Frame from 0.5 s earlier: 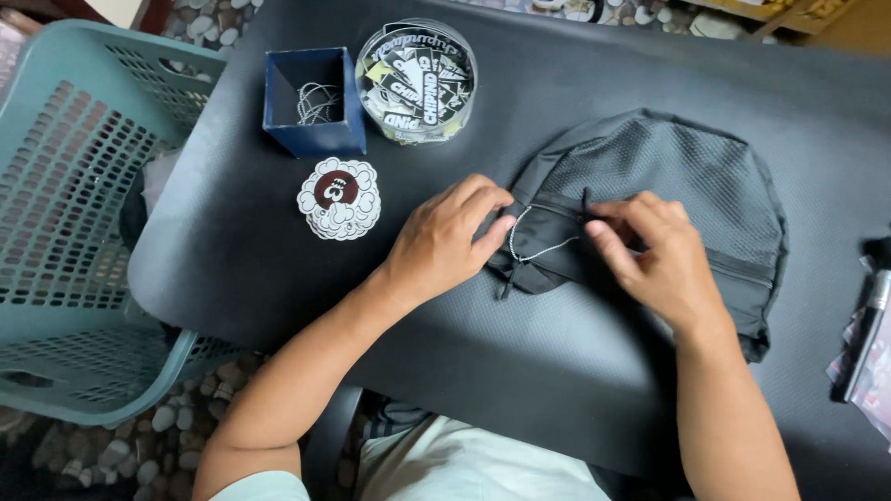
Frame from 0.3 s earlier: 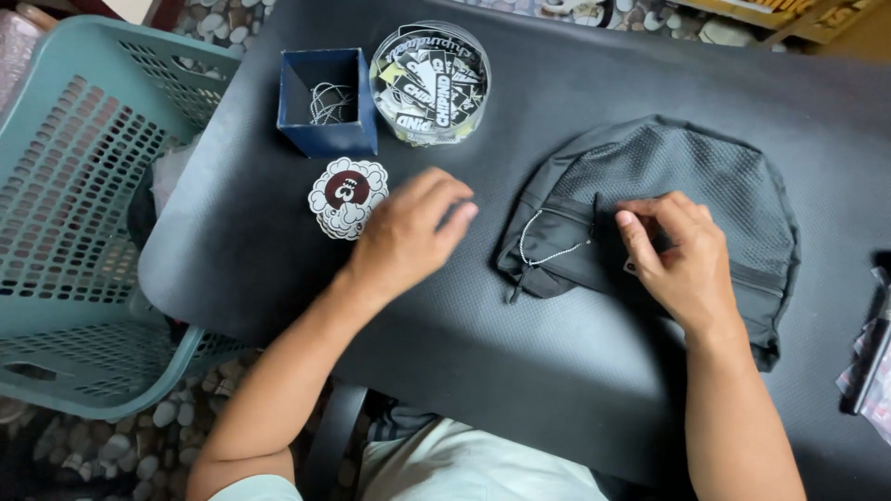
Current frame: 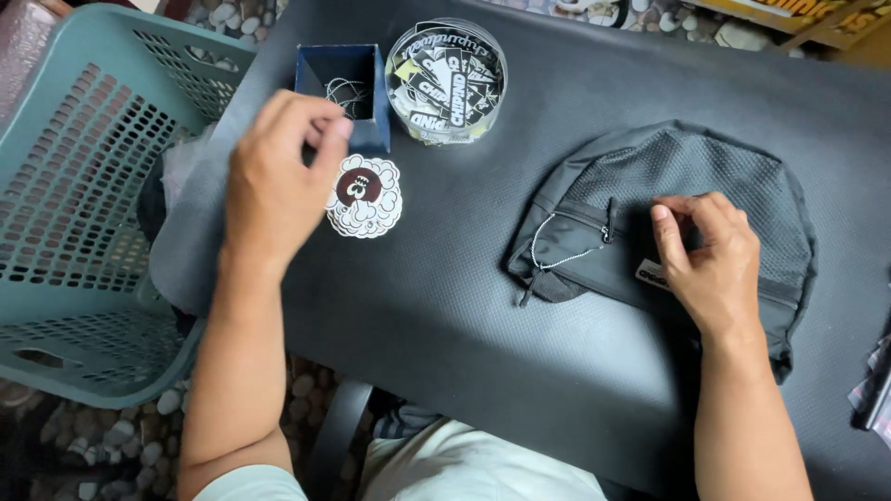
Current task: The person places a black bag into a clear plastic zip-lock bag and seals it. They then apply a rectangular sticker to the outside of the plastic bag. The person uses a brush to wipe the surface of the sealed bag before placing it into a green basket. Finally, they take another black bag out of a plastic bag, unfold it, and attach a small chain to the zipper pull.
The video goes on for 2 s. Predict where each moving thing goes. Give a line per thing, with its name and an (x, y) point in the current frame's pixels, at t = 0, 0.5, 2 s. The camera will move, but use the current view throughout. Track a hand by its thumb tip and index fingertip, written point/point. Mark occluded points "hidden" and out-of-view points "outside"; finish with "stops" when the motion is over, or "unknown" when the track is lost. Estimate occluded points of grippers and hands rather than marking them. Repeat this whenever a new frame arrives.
left hand: (342, 126)/(340, 126) (319, 94)/(311, 101) (399, 74)/(421, 87)
right hand: (658, 211)/(656, 210) (654, 209)/(653, 206) (641, 219)/(639, 210)

